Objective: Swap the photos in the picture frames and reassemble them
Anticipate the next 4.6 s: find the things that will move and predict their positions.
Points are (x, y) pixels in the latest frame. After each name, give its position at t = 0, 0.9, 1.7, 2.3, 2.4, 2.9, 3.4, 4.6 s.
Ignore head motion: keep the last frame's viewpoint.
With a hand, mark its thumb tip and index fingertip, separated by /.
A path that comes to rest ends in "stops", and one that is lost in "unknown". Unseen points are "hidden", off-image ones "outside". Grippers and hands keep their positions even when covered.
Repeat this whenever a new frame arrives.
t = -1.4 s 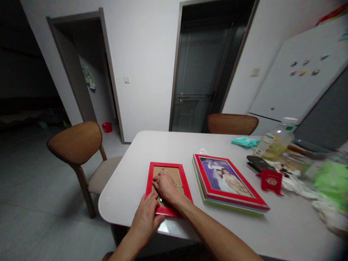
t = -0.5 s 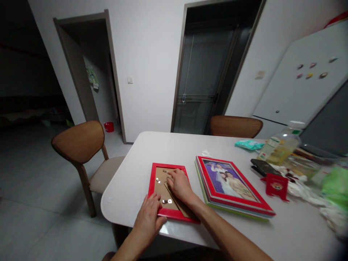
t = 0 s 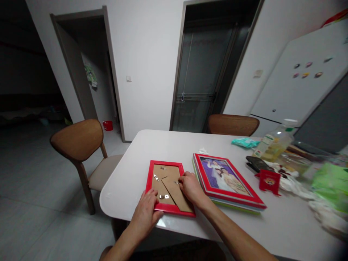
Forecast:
brown backing board with stand: (168, 186) (167, 179) (129, 183) (125, 185) stops
photo of couple in red dress and dark suit: hidden hidden (168, 184) (164, 169) (154, 164) (148, 186) (150, 186) (173, 186)
left hand: (160, 211)/(160, 201) (156, 190)/(154, 178) (120, 184)/(120, 178) (167, 185)/(172, 171) (151, 177)/(152, 164) (130, 195)/(129, 185) (146, 203)/(148, 186) (166, 205)/(165, 189)
right hand: (180, 182)/(179, 185) (173, 186)/(172, 178) (185, 184)/(186, 169) (179, 175)/(186, 162) (182, 179)/(184, 165) (187, 188)/(185, 182) (164, 183)/(164, 172) (184, 179)/(178, 170)

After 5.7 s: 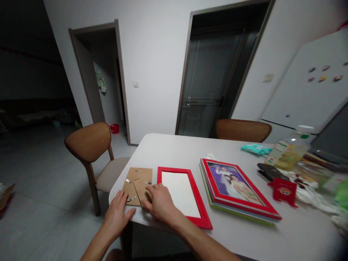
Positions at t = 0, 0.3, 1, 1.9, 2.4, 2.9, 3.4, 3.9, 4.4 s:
brown backing board with stand: (138, 186) (136, 183) (178, 187) (176, 191) stops
left hand: (131, 207)/(130, 193) (130, 205)/(129, 191) (173, 210)/(171, 188) (175, 216)/(175, 210) (173, 221)/(171, 214) (171, 221)/(171, 214) (170, 222)/(171, 212) (171, 221)/(173, 208) (169, 224)/(170, 211)
right hand: (144, 200)/(147, 191) (141, 196)/(142, 179) (192, 200)/(186, 190) (182, 211)/(176, 208) (184, 214)/(178, 202) (191, 189)/(190, 196) (166, 188)/(166, 195) (163, 186)/(162, 188) (172, 177)/(171, 179)

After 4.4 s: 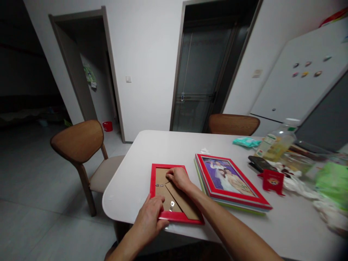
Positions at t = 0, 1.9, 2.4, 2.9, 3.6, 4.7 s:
red picture frame: (173, 192) hidden (293, 164) (283, 175) (223, 159) (186, 163)
photo of couple in red dress and dark suit: hidden hidden (267, 159) (252, 172) (209, 161) (178, 154)
stack of frames topped by purple wedding photo: (229, 180) (229, 180) (229, 180) (229, 180) (205, 180) (180, 173)

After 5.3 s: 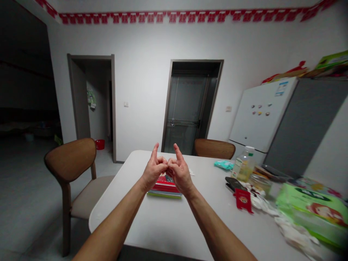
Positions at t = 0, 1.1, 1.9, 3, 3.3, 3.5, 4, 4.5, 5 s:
red picture frame: (166, 180) (166, 180) (171, 190) (168, 227) (168, 228) (169, 228) (166, 220) stops
brown backing board with stand: hidden hidden hidden (168, 226) (168, 227) (169, 226) (165, 218) stops
photo of couple in red dress and dark suit: (165, 171) (165, 171) (173, 190) hidden hidden hidden hidden hidden hidden
left hand: (169, 165)/(158, 143) (153, 164)/(159, 180) (168, 200)/(170, 193) outside/(190, 249) outside/(180, 248) outside/(161, 247) outside/(161, 239) (160, 260)/(160, 229) (160, 260)/(162, 236)
right hand: (168, 163)/(175, 144) (160, 170)/(164, 176) (184, 180)/(182, 172) (184, 220)/(180, 215) (184, 222)/(179, 210) (181, 220)/(178, 217) (168, 242)/(163, 240) (162, 230)/(159, 225) (152, 211)/(152, 213)

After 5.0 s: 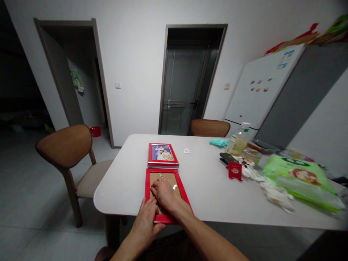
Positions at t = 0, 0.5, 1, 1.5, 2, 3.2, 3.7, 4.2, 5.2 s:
red picture frame: (166, 194) (165, 194) (166, 194) (166, 194) (170, 182) (169, 183) (167, 185) (171, 186) (176, 190)
brown backing board with stand: (165, 192) (165, 192) (165, 192) (165, 192) (172, 182) hidden (123, 188) stops
photo of couple in red dress and dark suit: hidden hidden hidden hidden hidden (167, 183) (167, 183) (170, 185) (150, 183)
left hand: (162, 225)/(163, 207) (161, 225)/(161, 202) (161, 226)/(161, 203) (160, 221)/(161, 200) (168, 205)/(162, 192) unknown
right hand: (152, 187)/(153, 189) (158, 179)/(159, 178) (158, 179)/(158, 177) (161, 176)/(160, 174) (167, 187)/(171, 182) (177, 183)/(176, 177) (181, 187)/(181, 180) unknown

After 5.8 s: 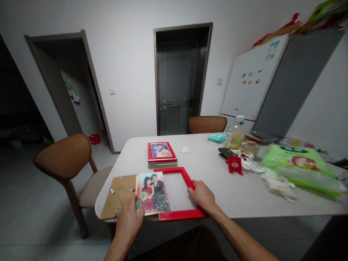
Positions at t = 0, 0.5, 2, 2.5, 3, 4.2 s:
photo of couple in red dress and dark suit: (152, 192) (152, 192) (179, 187) (174, 188) (172, 188) (171, 189)
left hand: (140, 206)/(137, 196) (151, 214)/(153, 199) (162, 199)/(157, 186) (167, 213)/(167, 197) (168, 214)/(169, 201) (167, 217)/(170, 208)
right hand: (191, 187)/(192, 185) (191, 188)/(190, 181) (187, 181)/(182, 175) (182, 180)/(176, 175) (179, 179)/(180, 179) (178, 182)/(180, 177)

